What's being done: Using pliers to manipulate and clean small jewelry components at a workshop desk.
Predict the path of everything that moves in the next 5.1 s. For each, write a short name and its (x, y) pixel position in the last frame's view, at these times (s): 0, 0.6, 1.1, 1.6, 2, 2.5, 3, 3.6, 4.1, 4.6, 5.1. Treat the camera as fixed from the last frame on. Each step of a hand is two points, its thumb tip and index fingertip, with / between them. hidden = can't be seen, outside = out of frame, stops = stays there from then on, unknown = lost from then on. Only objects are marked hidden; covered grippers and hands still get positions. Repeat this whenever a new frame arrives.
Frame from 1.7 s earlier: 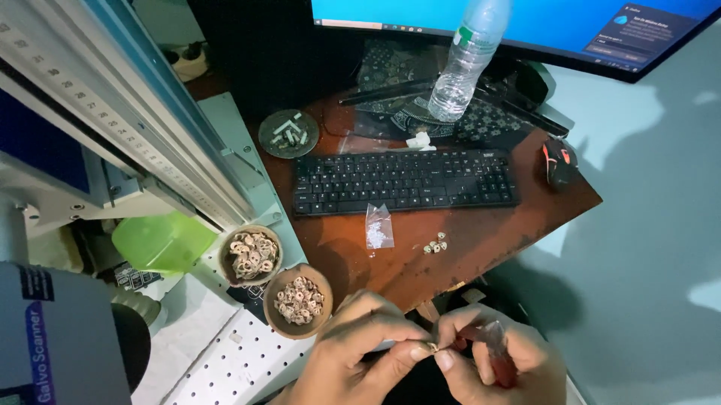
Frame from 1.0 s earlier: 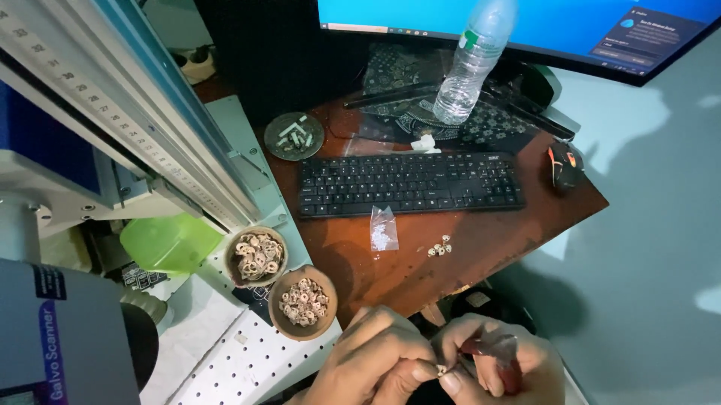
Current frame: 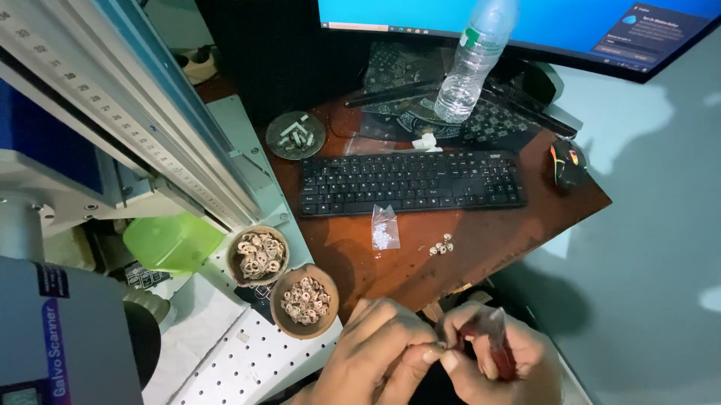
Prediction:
red-handled pliers: (499, 343) (487, 325) (494, 322) (456, 323) (453, 325) (452, 328) (436, 310) (477, 307) (477, 263) (465, 280) (458, 312)
small rose-gold jewelry piece: (442, 345) (436, 327) (437, 328) (419, 301) (419, 305) (416, 301) (412, 300) (427, 312) hidden hidden hidden
left hand: (428, 346)/(429, 348) (429, 320)/(425, 324) (429, 324)/(429, 343) (406, 306)/(413, 309) (407, 308)/(417, 313) (403, 303)/(413, 312) (400, 298)/(407, 310) (415, 319)/(420, 317) (422, 297)/(420, 286) (449, 342)/(431, 306) (430, 344)/(442, 329)
right hand: (444, 344)/(451, 353) (438, 329)/(444, 335) (451, 327)/(447, 324) (459, 346)/(462, 360) (456, 340)/(453, 361) (440, 338)/(432, 332) (438, 326)/(437, 335) (430, 317)/(432, 308) (453, 273)/(470, 284) (447, 306)/(472, 306) (434, 342)/(477, 342)

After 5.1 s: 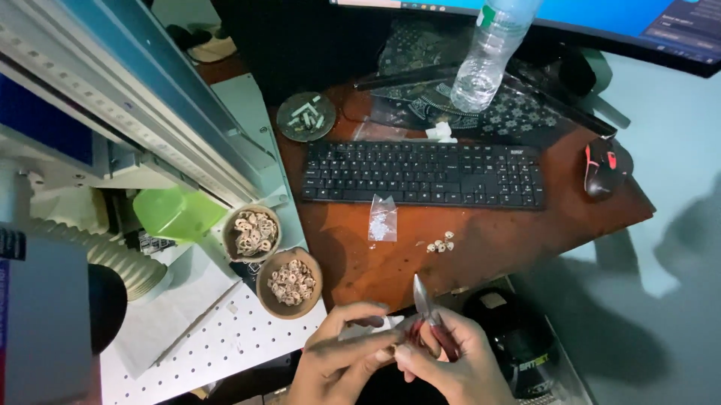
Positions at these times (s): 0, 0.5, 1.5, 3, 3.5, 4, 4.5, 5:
red-handled pliers: (428, 318) (390, 331) (411, 389) (393, 403) (364, 400) outside outside outside
small rose-gold jewelry piece: hidden (338, 373) outside (320, 384) (325, 386) outside outside outside
left hand: (382, 348)/(399, 335) (333, 388)/(326, 372) outside (317, 384)/(314, 385) (327, 383)/(322, 380) outside outside outside
right hand: (397, 345)/(442, 353) (354, 359)/(399, 374) outside/(366, 387) outside (367, 404)/outside outside outside outside

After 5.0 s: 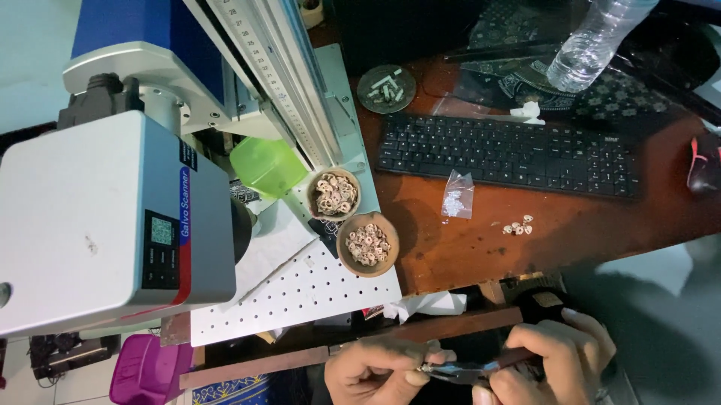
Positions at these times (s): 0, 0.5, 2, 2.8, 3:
red-handled pliers: (478, 370) (477, 366) (468, 370) (481, 332) (502, 326)
small rose-gold jewelry piece: (425, 368) (426, 363) (419, 360) (433, 339) hidden
left hand: (421, 370)/(412, 358) (425, 362)/(413, 356) (414, 359)/(407, 353) (418, 335)/(426, 338) (432, 335)/(441, 350)
right hand: (485, 370)/(496, 388) (478, 369)/(494, 378) (460, 366)/(483, 387) (467, 354)/(454, 337) (456, 344)/(461, 339)

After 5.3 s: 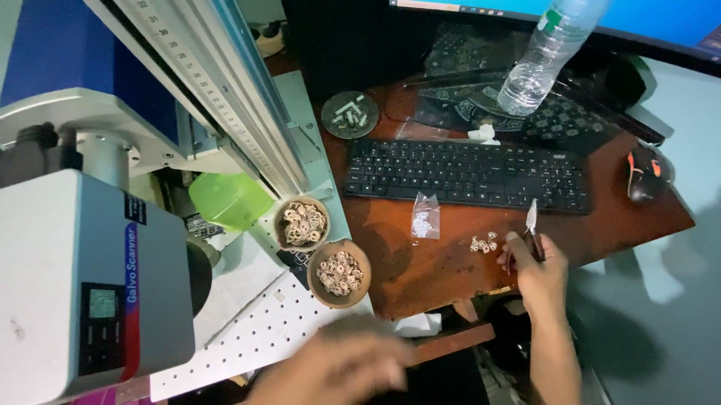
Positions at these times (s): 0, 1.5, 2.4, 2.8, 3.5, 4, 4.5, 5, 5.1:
red-handled pliers: (531, 236) (443, 260) (431, 240) (427, 244) (438, 242) (477, 274) (533, 364) hidden hidden
small rose-gold jewelry piece: hidden (375, 289) hidden hidden hidden (409, 303) (431, 309) (457, 342) (460, 345)
left hand: (396, 368)/(414, 360) (369, 300)/(378, 288) (363, 306)/(381, 301) (371, 303)/(380, 301) (366, 303)/(381, 305) (402, 311)/(395, 299) (422, 319)/(427, 301) (451, 353)/(457, 339) (454, 354)/(465, 336)
right hand: (511, 235)/(510, 244) (426, 273)/(427, 257) (421, 242)/(426, 245) (419, 242)/(427, 246) (428, 245)/(427, 247) (441, 277)/(445, 257) (463, 335)/(483, 310) (475, 360)/(510, 320) (468, 369)/(516, 329)

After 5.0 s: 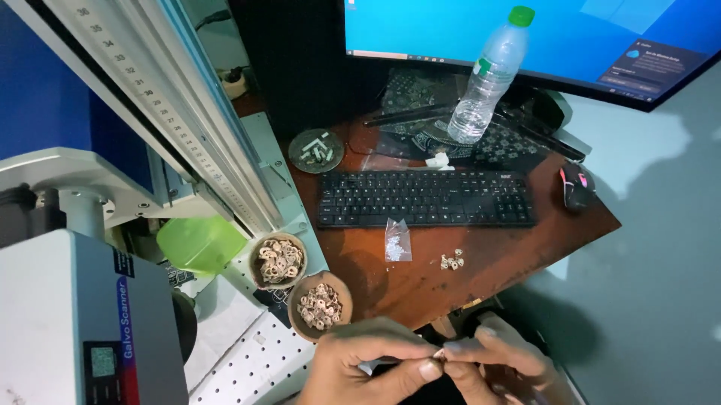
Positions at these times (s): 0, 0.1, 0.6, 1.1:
small rose-gold jewelry piece: (439, 353) (442, 357) (448, 377) (449, 381)
left hand: (435, 364)/(439, 350) (438, 364)/(446, 346) (441, 383)/(449, 371) (440, 386)/(448, 370)
right hand: (457, 369)/(481, 326) (452, 380)/(488, 334) (458, 387)/(501, 341) (498, 381)/(479, 364)

